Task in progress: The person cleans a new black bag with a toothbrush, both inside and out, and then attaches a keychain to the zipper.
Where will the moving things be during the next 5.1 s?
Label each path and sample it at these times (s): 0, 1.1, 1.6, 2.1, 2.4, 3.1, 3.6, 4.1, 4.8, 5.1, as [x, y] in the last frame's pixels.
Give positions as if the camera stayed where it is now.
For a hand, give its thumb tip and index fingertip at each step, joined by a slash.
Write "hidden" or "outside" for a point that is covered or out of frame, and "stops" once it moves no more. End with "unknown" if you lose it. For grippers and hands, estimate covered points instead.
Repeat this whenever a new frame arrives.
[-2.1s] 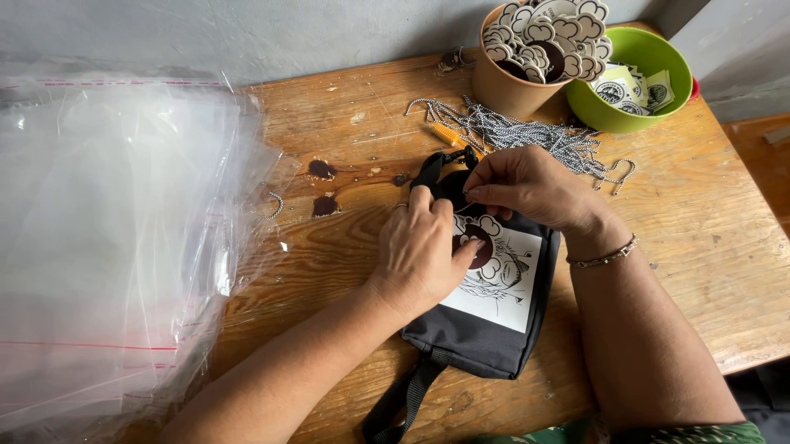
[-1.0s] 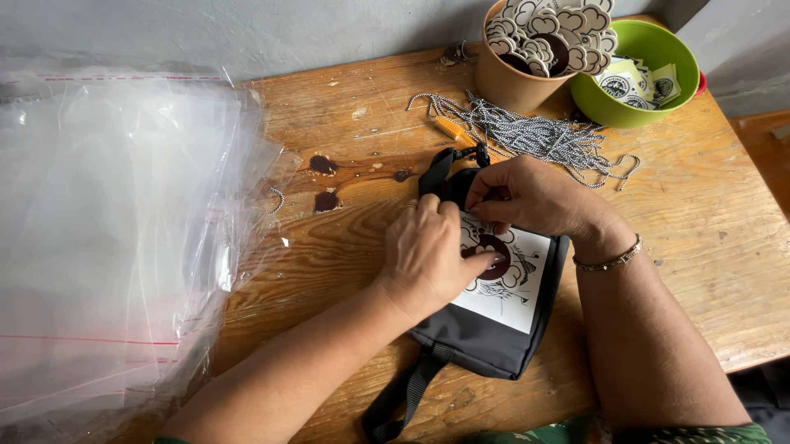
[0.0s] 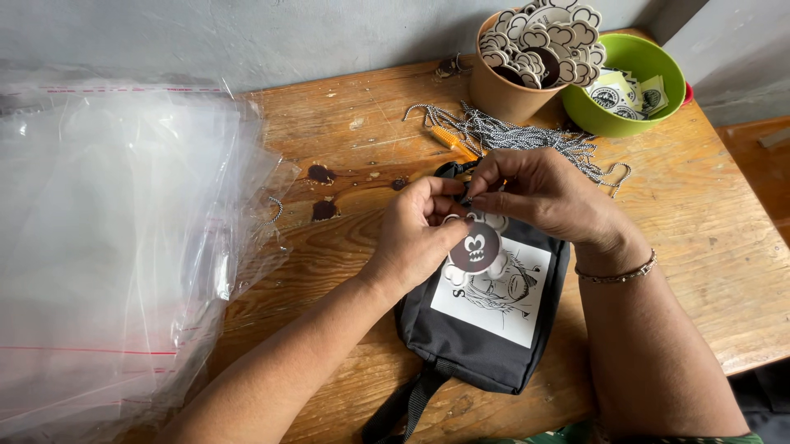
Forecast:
skull and crossbones keychain charm: [474, 248] [487, 247] [477, 254] [496, 248] [489, 244] [474, 307] [471, 289] [459, 263] [453, 213] [450, 213]
short silver ball chain: [468, 206] [457, 194] [449, 195] [475, 214] [481, 200] [503, 217] [496, 241] [487, 224] [466, 199] [466, 197]
left hand: [475, 220]/[469, 193] [448, 175]/[442, 161] [449, 179]/[434, 154] [475, 244]/[468, 224] [482, 233]/[479, 224] [479, 296]/[485, 214] [487, 271]/[485, 246] [472, 243]/[470, 234] [454, 210]/[456, 213] [451, 207]/[456, 211]
right hand: [472, 206]/[471, 199] [480, 223]/[478, 216] [476, 223]/[477, 218] [476, 216]/[476, 209] [482, 203]/[484, 195] [508, 221]/[505, 219] [500, 257]/[484, 258] [493, 227]/[493, 225] [471, 200]/[477, 197] [470, 195]/[483, 197]

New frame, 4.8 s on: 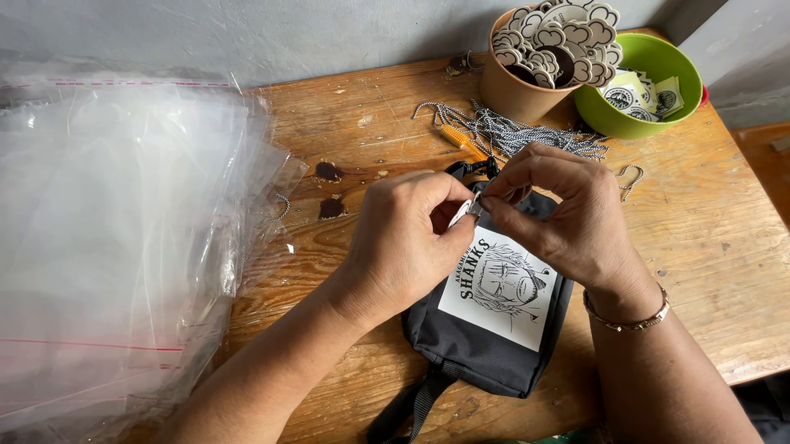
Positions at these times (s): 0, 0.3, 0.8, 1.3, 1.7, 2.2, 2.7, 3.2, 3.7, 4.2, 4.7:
skull and crossbones keychain charm: [464, 215] [461, 214] [469, 211] [478, 214] [471, 231] [481, 248] [493, 256] [492, 255] [491, 259] [479, 222] [470, 203]
short silver ball chain: [478, 200] [477, 198] [481, 197] [491, 194] [481, 201] [487, 218] [497, 221] [498, 222] [497, 225] [485, 207] [486, 188]
left hand: [465, 211]/[468, 215] [463, 208]/[467, 212] [472, 205]/[469, 211] [490, 222]/[484, 210] [480, 205]/[480, 212] [483, 218]/[481, 225] [489, 226]/[487, 229] [491, 228]/[494, 225] [494, 227]/[493, 232] [489, 219]/[484, 217] [465, 199]/[467, 197]
right hand: [482, 201]/[489, 199] [481, 196]/[495, 198] [479, 196]/[494, 193] [493, 195]/[496, 192] [482, 206]/[483, 202] [489, 223]/[486, 215] [501, 226]/[498, 219] [501, 225]/[498, 218] [503, 228]/[495, 223] [488, 214]/[483, 199] [497, 191]/[494, 189]

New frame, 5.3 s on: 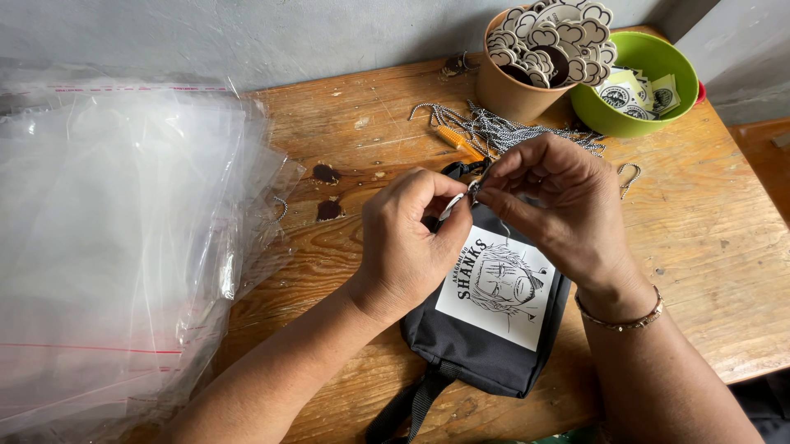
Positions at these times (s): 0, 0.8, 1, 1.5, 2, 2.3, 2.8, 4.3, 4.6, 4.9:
skull and crossbones keychain charm: [457, 205] [467, 185] [474, 185] [476, 203] [469, 213] [470, 218] [471, 229] [489, 191] [483, 206] [477, 217]
short silver ball chain: [476, 194] [473, 191] [477, 193] [505, 223] [501, 223] [501, 223] [496, 219] [473, 193] [466, 186] [464, 199]
left hand: [459, 196]/[460, 196] [458, 197]/[464, 195] [464, 200]/[465, 196] [476, 214]/[476, 202] [460, 197]/[473, 189] [470, 206]/[475, 197] [471, 202]/[471, 202] [451, 177]/[460, 189] [443, 169]/[448, 183] [446, 170]/[451, 185]
right hand: [476, 197]/[496, 181] [476, 193]/[504, 165] [480, 194]/[506, 165] [483, 188]/[488, 190] [475, 204]/[478, 200] [477, 207]/[480, 200] [484, 207]/[484, 198] [500, 207]/[492, 197] [504, 205]/[483, 206] [510, 233]/[483, 218]

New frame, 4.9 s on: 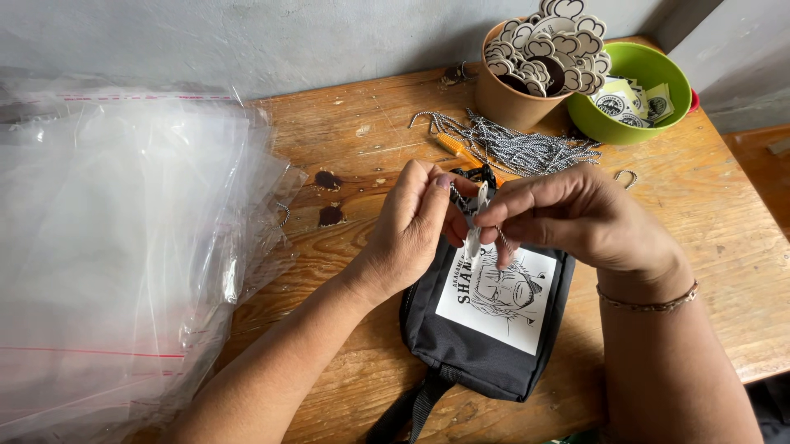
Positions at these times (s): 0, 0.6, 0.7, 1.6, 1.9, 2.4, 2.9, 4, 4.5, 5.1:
black bag with white printed patch: [488, 301] [488, 301] [488, 301] [488, 301] [488, 301] [472, 300] [474, 300] [477, 313] [483, 316] [493, 318]
skull and crossbones keychain charm: [476, 222] [507, 253] [499, 261] [548, 281] [507, 268] [483, 263] [493, 267] [497, 279] [531, 277] [517, 265]
short silver ball chain: [464, 205] [483, 178] [474, 191] [461, 224] [458, 232] [444, 219] [453, 224] [458, 242] [492, 234] [484, 224]
left hand: [446, 176]/[452, 191] [457, 187]/[453, 199] [449, 186]/[444, 196] [409, 191]/[400, 183] [409, 192]/[411, 188] [425, 197]/[418, 190] [439, 191]/[430, 180] [452, 216]/[449, 195] [469, 233]/[450, 208] [438, 225]/[447, 212]
right hand: [509, 237]/[482, 223] [487, 198]/[486, 201] [487, 198]/[479, 203] [509, 255]/[520, 258] [462, 244]/[474, 246] [450, 229]/[457, 229] [459, 239]/[464, 236] [460, 257]/[467, 254] [501, 251]/[505, 246] [492, 240]/[500, 238]

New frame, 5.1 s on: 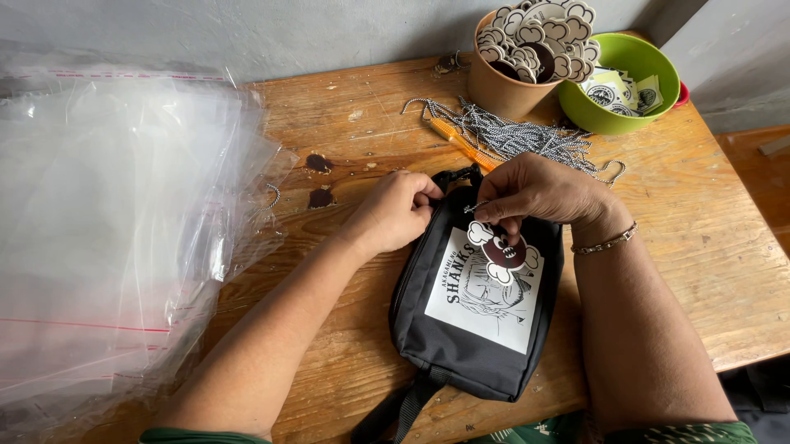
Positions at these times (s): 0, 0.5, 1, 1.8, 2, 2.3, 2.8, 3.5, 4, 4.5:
skull and crossbones keychain charm: [504, 248] [485, 235] stops
short silver ball chain: [473, 207] [460, 192] [459, 195] [466, 191] [465, 192] [464, 193] [464, 192] [460, 196] stops
left hand: [428, 210]/[438, 198] [443, 187]/[447, 182] [446, 194]/[451, 185] [444, 207]/[455, 194] [445, 205]/[452, 196] [447, 201]/[448, 196] [450, 193]/[455, 186] [445, 193]/[453, 188] stops
right hand: [480, 224]/[488, 221] [460, 208]/[466, 208] [463, 204]/[463, 203] [467, 203]/[475, 201] [468, 203]/[475, 201] [466, 208]/[472, 207] [466, 197]/[466, 194] [461, 203]/[457, 196] [456, 203]/[455, 197] [458, 201]/[461, 194]

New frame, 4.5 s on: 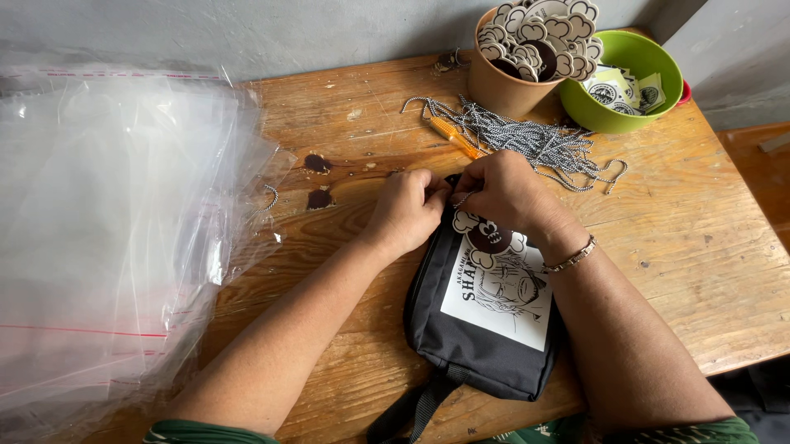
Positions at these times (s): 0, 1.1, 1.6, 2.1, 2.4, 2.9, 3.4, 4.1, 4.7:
skull and crossbones keychain charm: [490, 234] [488, 232] [486, 230] [486, 229] [483, 229] [484, 227] [486, 230] [485, 233] [465, 230]
right hand: [458, 202]/[461, 195] [453, 195]/[459, 187] [454, 192]/[452, 184] [457, 191]/[453, 183] [455, 190]/[448, 183] [451, 194]/[448, 184] [455, 197]/[456, 189] [451, 196]/[453, 190] [451, 192]/[445, 189]

